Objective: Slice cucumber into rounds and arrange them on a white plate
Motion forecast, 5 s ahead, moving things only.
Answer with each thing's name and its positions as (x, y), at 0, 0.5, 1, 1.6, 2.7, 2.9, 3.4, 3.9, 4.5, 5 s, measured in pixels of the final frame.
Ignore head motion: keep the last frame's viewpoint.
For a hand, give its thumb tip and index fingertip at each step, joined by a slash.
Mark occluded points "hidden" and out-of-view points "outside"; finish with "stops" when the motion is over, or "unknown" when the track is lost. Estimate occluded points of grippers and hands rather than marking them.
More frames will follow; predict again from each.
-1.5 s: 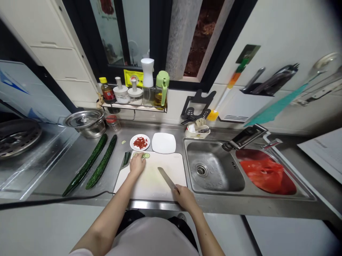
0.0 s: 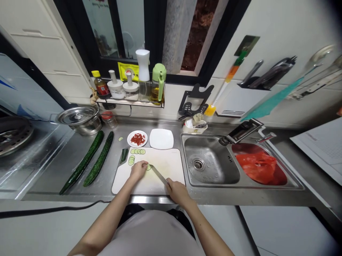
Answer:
kitchen knife: (163, 180) (163, 180) (162, 179) (159, 176) (160, 178) (160, 176) (162, 178) (170, 176) stops
cucumber slice: (148, 168) (148, 167) (148, 167) (148, 167) (149, 168) (149, 168) (149, 168) (147, 168) (133, 164) (131, 164)
left hand: (146, 165)/(148, 164) (143, 165)/(146, 165) (144, 167)/(146, 164) (145, 168)/(146, 165) (144, 168)/(147, 166) (144, 168)/(146, 166) (144, 168)/(146, 165) (145, 167)/(145, 166) (130, 164)/(130, 164) (128, 164)/(128, 164)
right hand: (169, 184)/(168, 184) (170, 186)/(168, 186) (169, 185)/(167, 185) (167, 182)/(164, 181) (168, 184)/(165, 184) (169, 183)/(165, 182) (170, 181)/(168, 182) (176, 181)/(175, 183) (173, 180)/(173, 182) (173, 180)/(173, 181)

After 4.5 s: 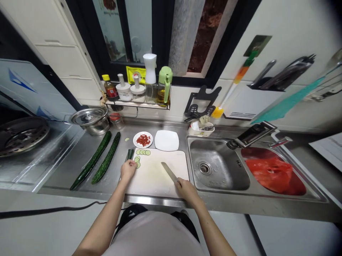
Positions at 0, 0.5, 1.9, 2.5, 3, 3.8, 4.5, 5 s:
kitchen knife: (173, 176) (173, 176) (174, 177) (171, 181) (166, 185) stops
cucumber slice: (148, 153) (148, 153) (150, 162) (152, 170) stops
left hand: (135, 164)/(135, 164) (133, 164)/(133, 164) (148, 159)/(150, 159) (148, 165)/(150, 164) (150, 171)/(150, 167) stops
right hand: (178, 183)/(178, 185) (178, 183)/(177, 184) (178, 183)/(177, 183) (176, 186)/(176, 187) (173, 190)/(172, 192) (173, 186)/(170, 186) stops

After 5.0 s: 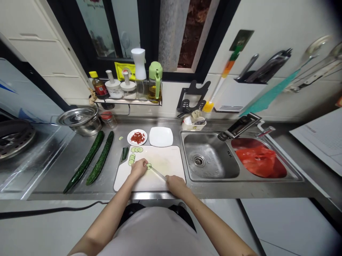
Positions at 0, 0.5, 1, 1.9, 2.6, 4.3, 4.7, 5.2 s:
cucumber slice: (149, 166) (149, 166) (148, 166) (132, 163) stops
cucumber slice: (140, 149) (140, 149) (140, 149) (140, 149) (140, 149) (150, 162) stops
left hand: (145, 167)/(147, 164) (144, 167)/(147, 164) (147, 166)/(147, 164) (129, 163)/(130, 161) (129, 163)/(130, 162) (148, 162)/(147, 163) (145, 164)/(145, 165) (144, 164)/(146, 163)

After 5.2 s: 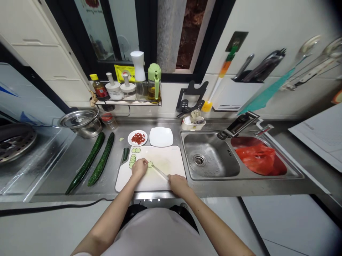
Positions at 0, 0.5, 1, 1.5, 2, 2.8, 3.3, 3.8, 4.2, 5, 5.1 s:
kitchen knife: (164, 176) (163, 174) (162, 173) (163, 175) (164, 176) (165, 172) (165, 174) (172, 172) stops
cucumber slice: (150, 164) (150, 164) (150, 164) (150, 164) (151, 165) (151, 164) (151, 164) (151, 165) (149, 166) (131, 168) (131, 167)
left hand: (145, 164)/(147, 163) (146, 164)/(147, 163) (145, 164)/(147, 163) (146, 164)/(147, 163) (146, 165)/(148, 163) (146, 164)/(149, 163) (146, 164)/(149, 163) (148, 164)/(149, 163) (146, 165)/(145, 165) (129, 167)/(129, 167) (128, 167)/(129, 167)
right hand: (171, 180)/(170, 180) (170, 178)/(167, 178) (169, 178)/(166, 178) (170, 180)/(168, 179) (170, 180)/(168, 179) (172, 175)/(168, 175) (173, 176)/(169, 176) (176, 177)/(177, 179) stops

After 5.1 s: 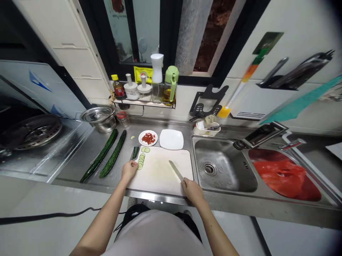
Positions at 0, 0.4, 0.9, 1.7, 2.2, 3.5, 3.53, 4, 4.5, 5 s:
kitchen knife: (179, 175) (179, 175) (179, 174) (180, 175) (178, 177) (172, 180) (172, 180) (171, 178) (170, 176) (172, 180)
cucumber slice: (147, 149) (147, 149) (147, 149) (150, 151) (159, 166) stops
left hand: (137, 166)/(137, 166) (136, 166)/(137, 166) (144, 155)/(143, 151) (147, 152)/(148, 151) (156, 165)/(157, 164) stops
right hand: (183, 181)/(184, 184) (183, 181)/(184, 184) (184, 181)/(184, 184) (184, 181)/(184, 184) (183, 183)/(183, 185) (181, 185)/(179, 185) (181, 185)/(179, 185) (180, 184)/(177, 183) (178, 183)/(175, 181) (179, 186)/(177, 185)

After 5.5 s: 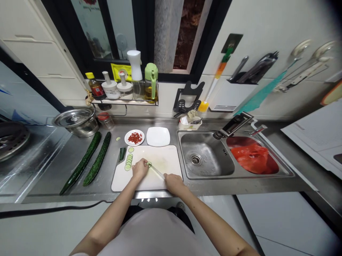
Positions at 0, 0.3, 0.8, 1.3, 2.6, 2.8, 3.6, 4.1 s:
kitchen knife: (161, 175) (161, 174) (162, 172) (168, 172) stops
cucumber slice: (149, 165) (149, 165) (150, 165) (150, 165) (128, 169) stops
left hand: (146, 165)/(147, 163) (146, 166)/(147, 163) (146, 166)/(147, 163) (147, 164)/(147, 163) (124, 168)/(125, 166) (125, 167)/(126, 164) (131, 149)/(131, 149) (133, 149)/(133, 149)

